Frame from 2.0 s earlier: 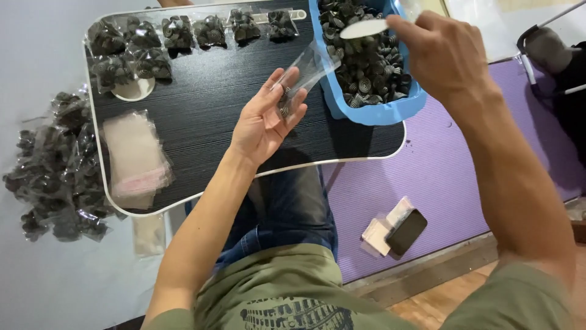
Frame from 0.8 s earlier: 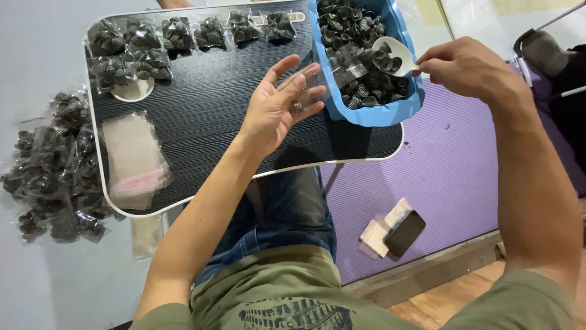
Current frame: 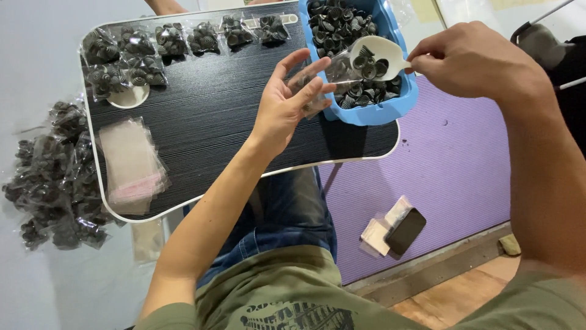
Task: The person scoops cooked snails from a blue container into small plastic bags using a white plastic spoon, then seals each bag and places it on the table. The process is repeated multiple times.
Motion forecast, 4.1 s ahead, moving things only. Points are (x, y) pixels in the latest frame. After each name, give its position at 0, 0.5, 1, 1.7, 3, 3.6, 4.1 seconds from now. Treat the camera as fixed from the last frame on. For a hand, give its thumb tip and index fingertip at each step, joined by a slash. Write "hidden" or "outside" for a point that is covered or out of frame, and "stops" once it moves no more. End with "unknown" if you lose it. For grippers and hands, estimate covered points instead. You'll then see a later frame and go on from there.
white plastic spoon: (401, 62) (400, 57) (402, 61) (413, 64) (402, 54) (415, 43) (429, 51)
small clear plastic bag of snails: (322, 80) (324, 78) (332, 78) (336, 58) (334, 72) (343, 44) (328, 42)
left hand: (318, 81)/(310, 53) (320, 81)/(313, 54) (329, 75)/(323, 53) (332, 56)/(325, 27) (329, 72)/(318, 46) (347, 48)/(342, 18) (313, 42)/(301, 27)
right hand: (417, 60)/(411, 72) (420, 56)/(409, 66) (415, 60)/(407, 74) (428, 62)/(416, 79) (418, 54)/(408, 62) (426, 46)/(418, 51) (441, 57)/(440, 58)

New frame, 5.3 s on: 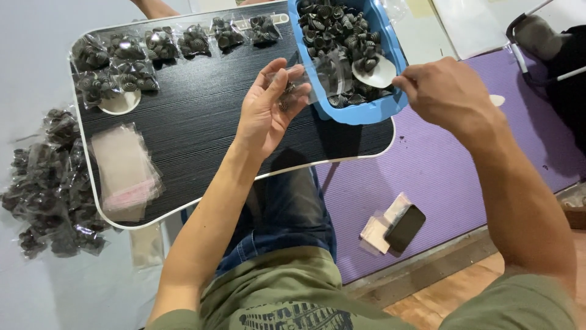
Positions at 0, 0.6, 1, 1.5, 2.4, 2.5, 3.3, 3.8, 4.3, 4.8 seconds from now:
white plastic spoon: (392, 79) (407, 75) (396, 76) (394, 74) (397, 68) (396, 66) (395, 59) (403, 59) (399, 47) (379, 23)
small clear plastic bag of snails: (311, 82) (313, 80) (316, 79) (319, 76) (324, 83) (323, 83) (325, 77) (312, 66) (322, 64) (331, 64)
left hand: (282, 74)/(284, 64) (288, 70)/(283, 62) (292, 70)/(290, 63) (305, 77)/(292, 63) (320, 86)/(305, 59) (322, 85)/(307, 59) (321, 68)/(314, 59) (296, 67)/(302, 52) (298, 68)/(305, 52) (305, 71)/(314, 59)
right hand: (394, 81)/(402, 89) (417, 78)/(418, 83) (403, 80)/(411, 86) (397, 77)/(403, 84) (396, 72)/(410, 85) (396, 70)/(408, 83) (394, 61)/(404, 73) (401, 63)/(408, 69) (395, 55)/(406, 72) (354, 36)/(376, 61)

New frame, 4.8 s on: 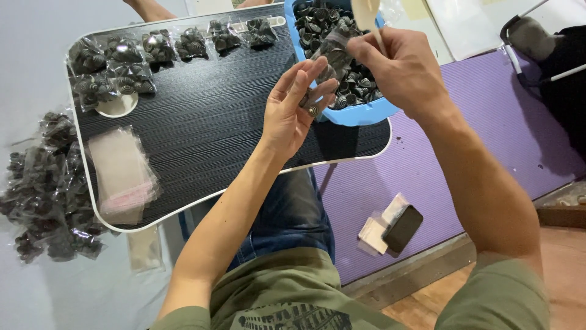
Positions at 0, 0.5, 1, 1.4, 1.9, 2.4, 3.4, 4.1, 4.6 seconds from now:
white plastic spoon: (375, 29) (376, 21) (397, 31) (349, 53) (381, 45) (359, 98) (391, 72) (387, 72) (392, 64)
small clear plastic bag of snails: (327, 70) (325, 68) (331, 64) (313, 88) (290, 76) (285, 77) (297, 75) (309, 83) (315, 86)
left hand: (302, 77)/(311, 64) (299, 76)/(312, 56) (305, 80)/(303, 68) (300, 81)/(295, 64) (269, 80)/(281, 75) (260, 81)/(274, 75) (268, 81)/(278, 74) (284, 83)/(295, 76) (290, 84)/(303, 78)
right hand: (350, 42)/(372, 66) (352, 44)/(351, 55) (360, 44)/(363, 40) (330, 79)/(373, 92) (385, 50)/(382, 78) (371, 95)/(376, 118) (392, 75)/(410, 97) (390, 76)/(396, 86) (391, 64)/(418, 84)

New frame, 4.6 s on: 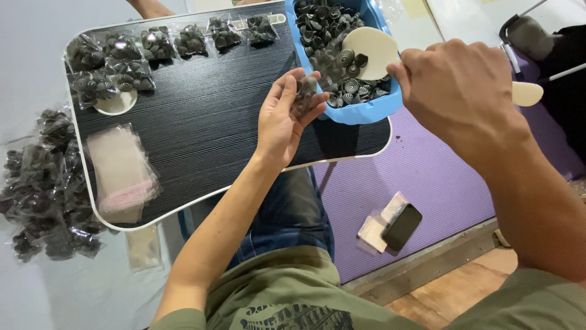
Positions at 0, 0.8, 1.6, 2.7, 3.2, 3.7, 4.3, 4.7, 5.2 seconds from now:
white plastic spoon: (394, 60) (411, 26) outside hidden hidden (360, 3) (359, 17) stops
small clear plastic bag of snails: (316, 82) (307, 73) (278, 90) (264, 97) (262, 93) (265, 90) (261, 87) (249, 95) (236, 87)
left hand: (291, 80)/(303, 74) (281, 84)/(292, 76) (276, 100)/(279, 90) (263, 106)/(260, 97) (256, 102)/(256, 92) (254, 102)/(261, 89) (249, 97)/(256, 87) (239, 96)/(245, 88) (225, 69)/(229, 69)
right hand: (392, 61)/(419, 81) (421, 38)/(417, 30) outside unknown

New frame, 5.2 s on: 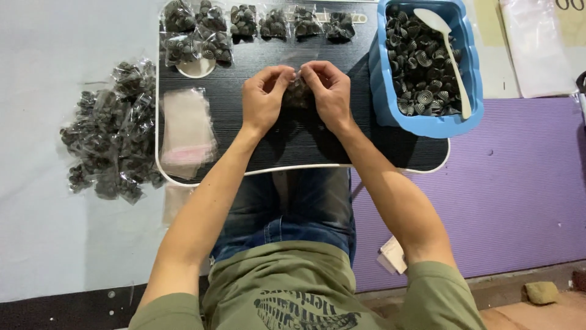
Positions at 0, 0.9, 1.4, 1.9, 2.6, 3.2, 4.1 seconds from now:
small clear plastic bag of snails: (297, 89) (290, 88) (290, 87) (292, 85) (287, 82) (282, 79) (248, 54)
left hand: (291, 70)/(294, 70) (283, 67)/(280, 68) (278, 73)/(282, 73) (282, 72)/(282, 71) (302, 83)/(288, 64) (284, 76)/(273, 64) (217, 83)/(217, 64)
right hand: (304, 67)/(302, 67) (299, 69)/(294, 65) (305, 76)/(295, 75) (303, 73)/(295, 77) (304, 86)/(293, 67) (287, 80)/(289, 69) (255, 50)/(259, 37)

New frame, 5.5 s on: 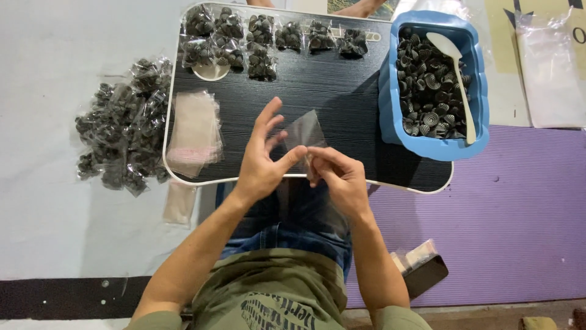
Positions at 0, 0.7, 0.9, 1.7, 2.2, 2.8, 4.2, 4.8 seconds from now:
white plastic spoon: (457, 70) (457, 70) (457, 70) (457, 70) (457, 70) (457, 70) (514, 98) (520, 105)
empty clear plastic bag: (304, 142) (333, 142) (339, 146) (356, 130) (352, 127) (366, 112) (368, 78) (383, 71)
left hand: (306, 154)/(283, 103) (321, 139)/(320, 137) (338, 158)/(336, 133) (356, 158)/(359, 121) (367, 144)/(366, 135) (388, 125)/(387, 121) (398, 78)/(389, 80) (404, 74)/(404, 74)
right hand: (312, 162)/(309, 148) (356, 148)/(354, 141) (360, 148)/(361, 143) (375, 144)/(381, 137) (382, 148)/(385, 142) (480, 87)/(489, 78) (522, 107)/(511, 111) (526, 117)/(516, 126)

